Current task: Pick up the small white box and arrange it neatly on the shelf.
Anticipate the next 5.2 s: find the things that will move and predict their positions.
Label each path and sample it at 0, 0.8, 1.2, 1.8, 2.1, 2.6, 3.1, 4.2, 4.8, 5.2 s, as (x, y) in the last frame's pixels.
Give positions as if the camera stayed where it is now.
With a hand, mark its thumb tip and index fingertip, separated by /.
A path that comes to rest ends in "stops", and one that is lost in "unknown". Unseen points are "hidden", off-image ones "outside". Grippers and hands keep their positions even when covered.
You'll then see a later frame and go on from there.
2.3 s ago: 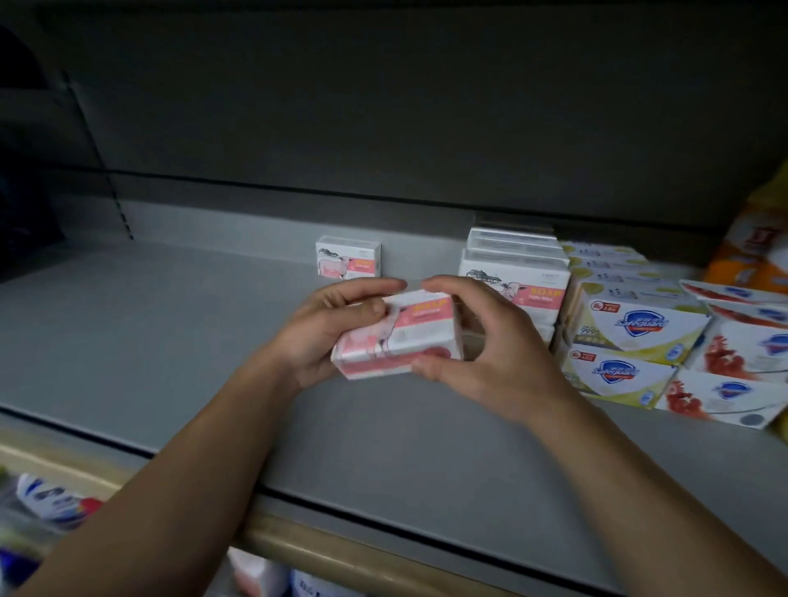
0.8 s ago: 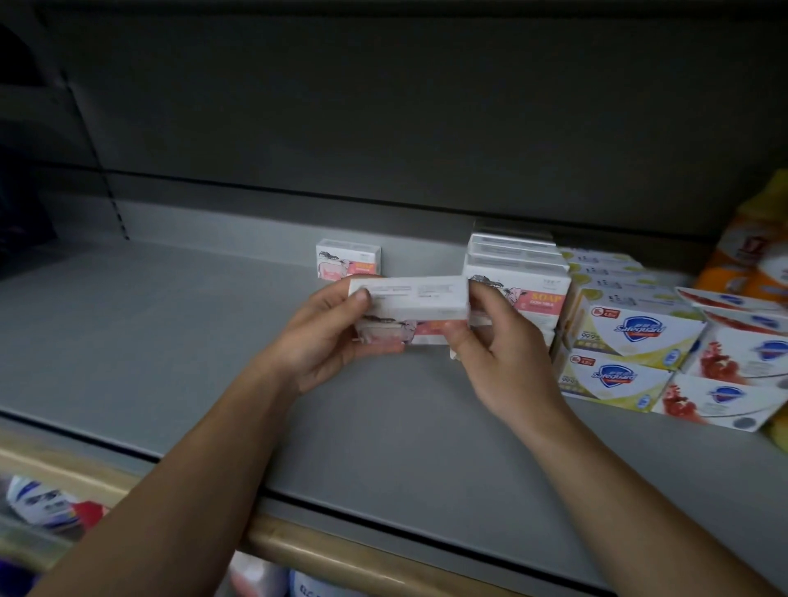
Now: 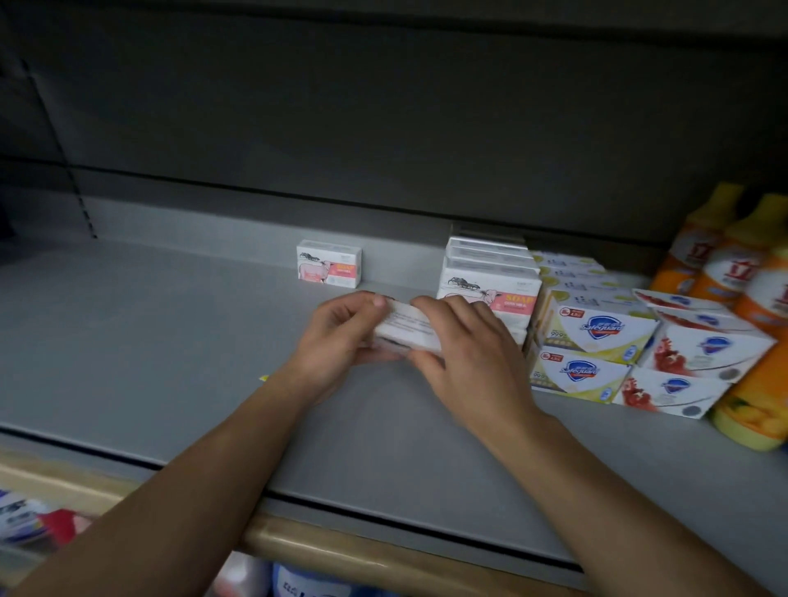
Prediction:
small white and pink soap box: (409, 329) (467, 358) (468, 356) (471, 356) (472, 356) (470, 357) (489, 362) stops
small white and pink soap box: (329, 265) (329, 265) (329, 265) (341, 262) (344, 267) (341, 281) (423, 379) (501, 484) (484, 472) (482, 478)
left hand: (387, 302)/(400, 318) (395, 365)/(387, 338) (385, 345)/(377, 326) (353, 275)/(345, 244) (352, 272)/(347, 249) (342, 291)/(333, 268) (425, 375)/(432, 326) (450, 427)/(455, 443) (431, 430)/(436, 399) (441, 457)/(443, 433)
right hand: (420, 355)/(422, 308) (455, 388)/(457, 332) (454, 374)/(457, 336) (456, 361)/(459, 334) (457, 362)/(459, 335) (454, 364)/(459, 335) (456, 423)/(437, 314) (573, 422)/(511, 485) (537, 474)/(529, 412) (515, 487)/(527, 436)

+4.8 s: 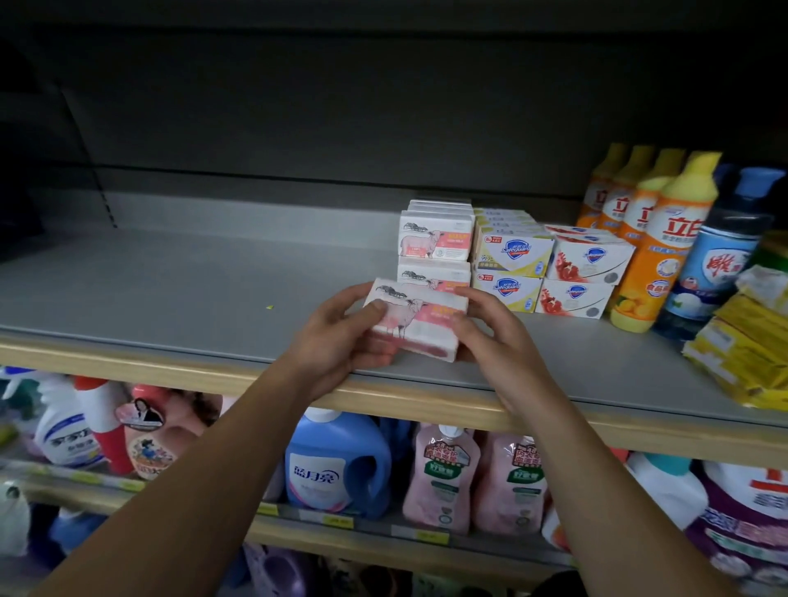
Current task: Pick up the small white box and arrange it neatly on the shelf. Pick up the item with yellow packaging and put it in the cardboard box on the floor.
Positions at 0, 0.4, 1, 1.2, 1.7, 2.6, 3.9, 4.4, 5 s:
small white and pink soap box: (415, 319) (411, 317) (424, 287) (435, 249) (427, 244) (444, 245) stops
yellow and white soap packet: (766, 292) (766, 292) (766, 292) (766, 292) (766, 292) (766, 292) (766, 292) outside outside
left hand: (385, 307)/(390, 292) (387, 311)/(391, 306) (381, 299)/(377, 294) (373, 332)/(361, 315) (372, 335)/(362, 309) (429, 253)/(425, 247) (424, 327)/(414, 310) (611, 364)/(606, 349) (581, 330)/(597, 331)
right hand: (448, 317)/(448, 289) (442, 340)/(443, 298) (436, 306)/(432, 263) (448, 258)/(437, 218) (433, 242)/(427, 214) (481, 332)/(485, 314) (499, 338)/(505, 330) outside (787, 309)/outside

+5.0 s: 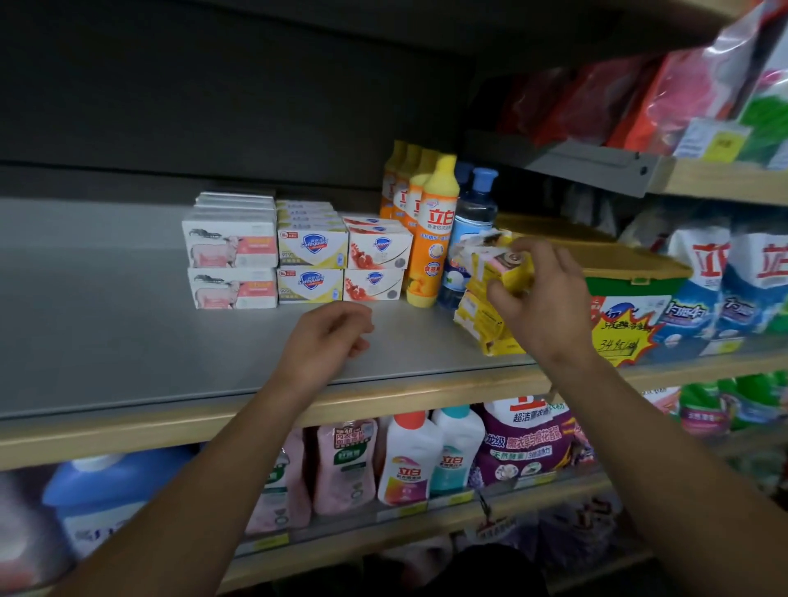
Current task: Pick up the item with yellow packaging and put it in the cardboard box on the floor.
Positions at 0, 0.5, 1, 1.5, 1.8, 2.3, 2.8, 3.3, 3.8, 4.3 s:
yellow and white soap packet: (499, 267) (358, 301) (371, 316) (374, 318) (371, 315) (263, 461) outside outside (434, 539) outside
yellow and white soap packet: (485, 299) (485, 299) (494, 294) (478, 288) (466, 283) (392, 483) outside outside outside outside
left hand: (361, 317)/(373, 315) (348, 307)/(355, 297) (360, 319)/(365, 308) (362, 320)/(365, 309) (359, 316)/(364, 306) (233, 462)/(262, 454) outside outside (457, 516)/(442, 513) outside
right hand: (493, 281)/(513, 247) (388, 323)/(404, 282) (502, 290)/(524, 303) (483, 317)/(507, 310) (459, 303)/(477, 292) (370, 502)/(377, 483) outside outside (561, 582)/outside outside

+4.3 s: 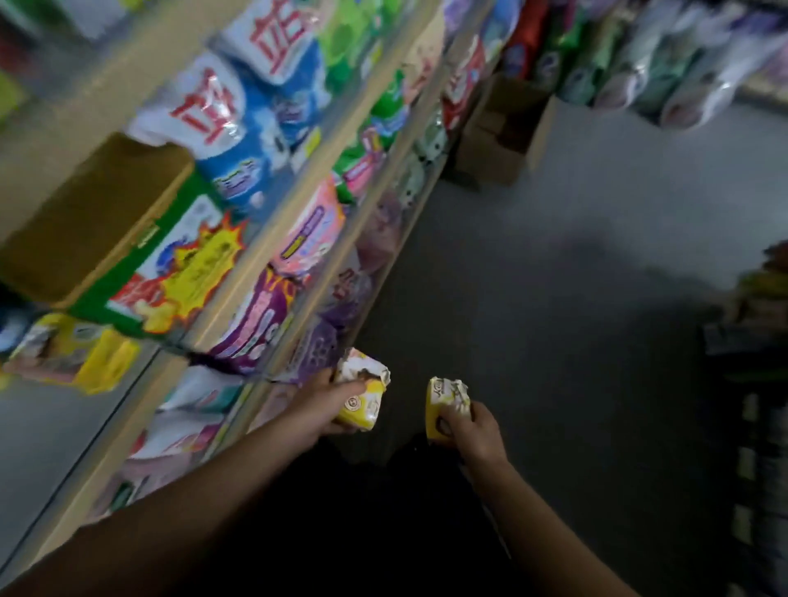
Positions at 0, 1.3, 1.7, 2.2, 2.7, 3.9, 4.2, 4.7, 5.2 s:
yellow and white soap packet: (361, 389) (576, 102) (604, 45) outside (545, 56) (490, 158) stops
yellow and white soap packet: (447, 409) (660, 143) (672, 64) outside (570, 40) (498, 142) stops
left hand: (368, 382)/(361, 377) (582, 98)/(568, 104) (609, 39)/(593, 51) outside/(596, 5) (545, 49)/(533, 67) (550, 75)/(550, 79) (613, 13)/(620, 9) (707, 37)/(706, 37) (747, 128)/(748, 123)
right hand: (440, 407)/(445, 409) (662, 132)/(662, 141) (674, 53)/(673, 62) outside (570, 35)/(568, 38) (556, 63)/(555, 71) outside/(609, 12) (692, 16)/(697, 16) (703, 90)/(697, 95)

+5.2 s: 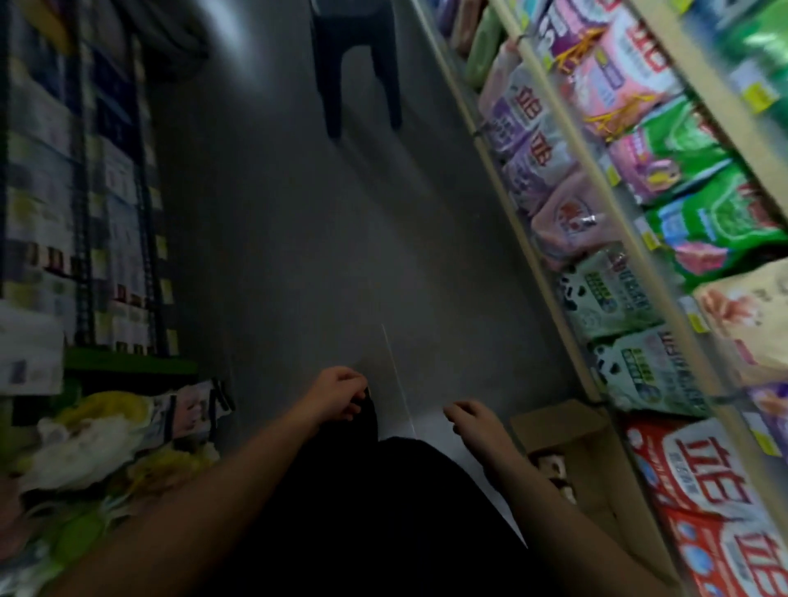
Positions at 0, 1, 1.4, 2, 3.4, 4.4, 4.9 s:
yellow soap packet with barcode: hidden hidden outside outside outside outside (469, 11)
yellow soap packet: hidden hidden outside outside outside outside (412, 65)
left hand: (362, 384)/(365, 390) (356, 101)/(359, 100) (373, 4)/(374, 8) outside outside outside outside
right hand: (443, 407)/(444, 410) (429, 63)/(429, 72) (440, 27)/(439, 40) outside outside outside (421, 31)/(416, 53)

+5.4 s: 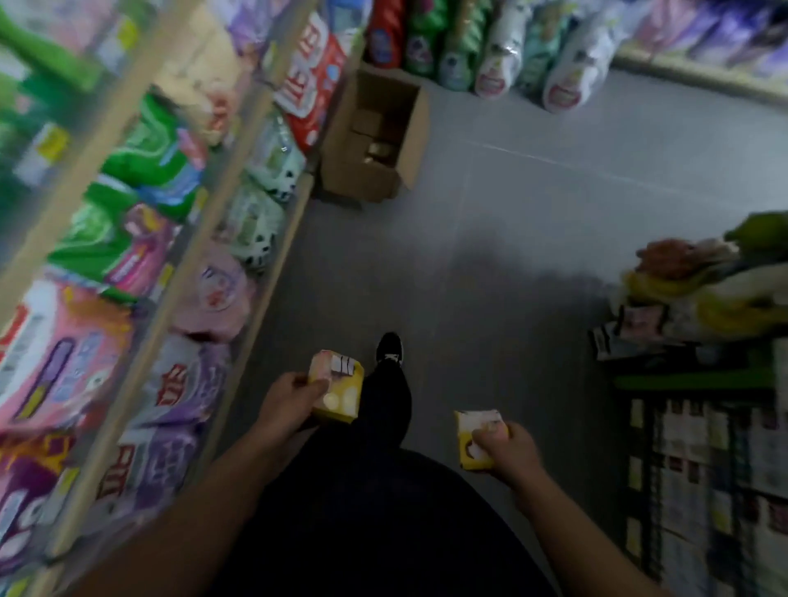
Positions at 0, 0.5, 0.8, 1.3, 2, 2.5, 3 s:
yellow soap packet with barcode: (336, 385) (432, 212) (452, 178) (475, 75) (434, 17) (382, 116) (380, 161)
yellow soap packet: (479, 438) (546, 312) (557, 213) (553, 73) outside (392, 93) (384, 146)
left hand: (327, 381)/(319, 384) (437, 189)/(424, 191) (456, 155)/(446, 159) (477, 47)/(468, 61) outside/(420, 8) (380, 108)/(380, 116) (376, 157)/(381, 166)
right hand: (475, 435)/(486, 430) (547, 295)/(554, 303) (563, 194)/(564, 204) (557, 48)/(559, 57) outside (391, 84)/(387, 84) (385, 137)/(384, 136)

